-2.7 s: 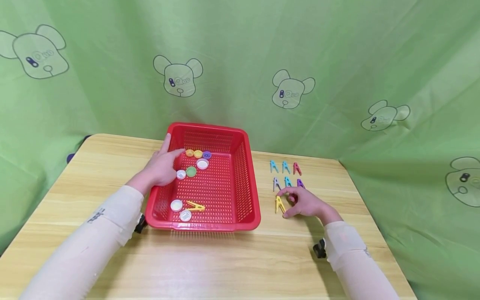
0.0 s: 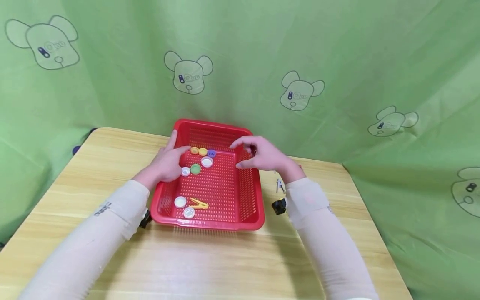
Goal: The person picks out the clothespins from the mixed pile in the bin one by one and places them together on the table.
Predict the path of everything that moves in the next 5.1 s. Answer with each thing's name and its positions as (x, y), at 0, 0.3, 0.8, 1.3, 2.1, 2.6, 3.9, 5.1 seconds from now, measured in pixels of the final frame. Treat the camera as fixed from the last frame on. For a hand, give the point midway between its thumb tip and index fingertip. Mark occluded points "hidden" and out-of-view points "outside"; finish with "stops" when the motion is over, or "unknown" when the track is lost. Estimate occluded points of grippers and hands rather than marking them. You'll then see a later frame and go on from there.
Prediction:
yellow clothespin: (199, 203) (199, 203) (199, 203) (199, 203) (199, 203) (199, 203) (197, 203) (197, 190)
right hand: (246, 157) (233, 158) (222, 161) (213, 174) (208, 190) (208, 199) (209, 201) (211, 189)

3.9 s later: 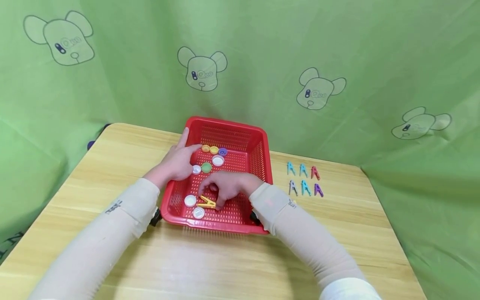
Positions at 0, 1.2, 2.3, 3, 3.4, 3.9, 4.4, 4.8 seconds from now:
yellow clothespin: (207, 203) (208, 191) (230, 180) (250, 179) (263, 181) (278, 181) (294, 188) (302, 194)
right hand: (219, 202) (222, 189) (245, 181) (265, 181) (277, 183) (293, 184) (307, 190) (316, 197)

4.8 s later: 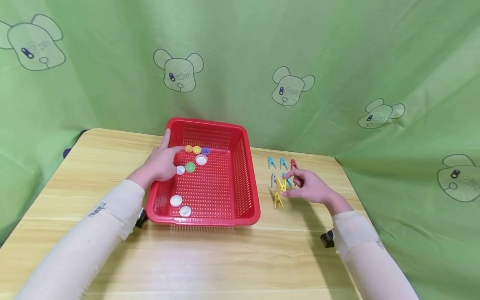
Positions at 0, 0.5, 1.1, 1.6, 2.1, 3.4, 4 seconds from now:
yellow clothespin: (282, 185) (289, 191) (293, 196) stops
right hand: (295, 187) (301, 193) (304, 199) (303, 200) (301, 197) (305, 205) (304, 205)

